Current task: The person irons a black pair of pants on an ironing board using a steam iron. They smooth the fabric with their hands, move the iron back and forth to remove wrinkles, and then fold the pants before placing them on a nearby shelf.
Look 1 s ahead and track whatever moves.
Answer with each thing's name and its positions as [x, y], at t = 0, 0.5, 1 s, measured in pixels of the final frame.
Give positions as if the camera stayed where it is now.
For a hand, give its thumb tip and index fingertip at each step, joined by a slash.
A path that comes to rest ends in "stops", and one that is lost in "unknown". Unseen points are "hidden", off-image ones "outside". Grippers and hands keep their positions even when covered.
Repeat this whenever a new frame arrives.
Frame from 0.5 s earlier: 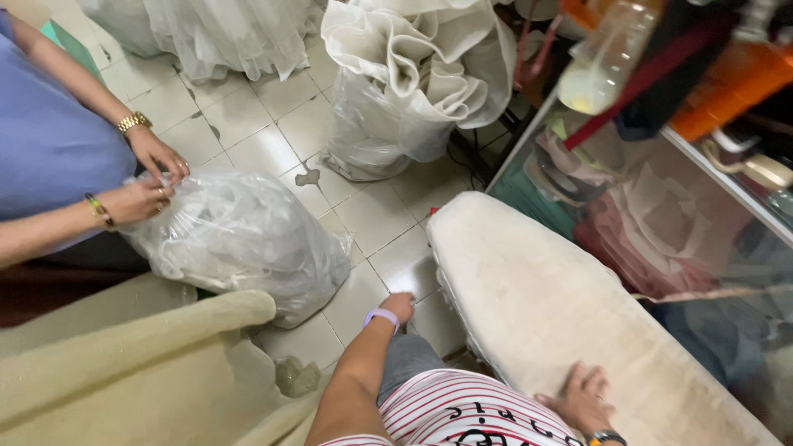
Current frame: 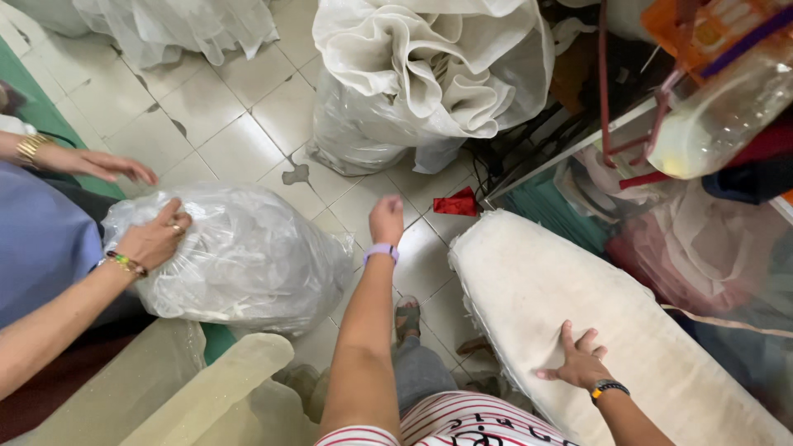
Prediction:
left hand: [402, 209]/[403, 206] [427, 137]/[431, 132] unknown
right hand: [534, 380]/[570, 330] [540, 374]/[570, 324] [535, 360]/[563, 315]

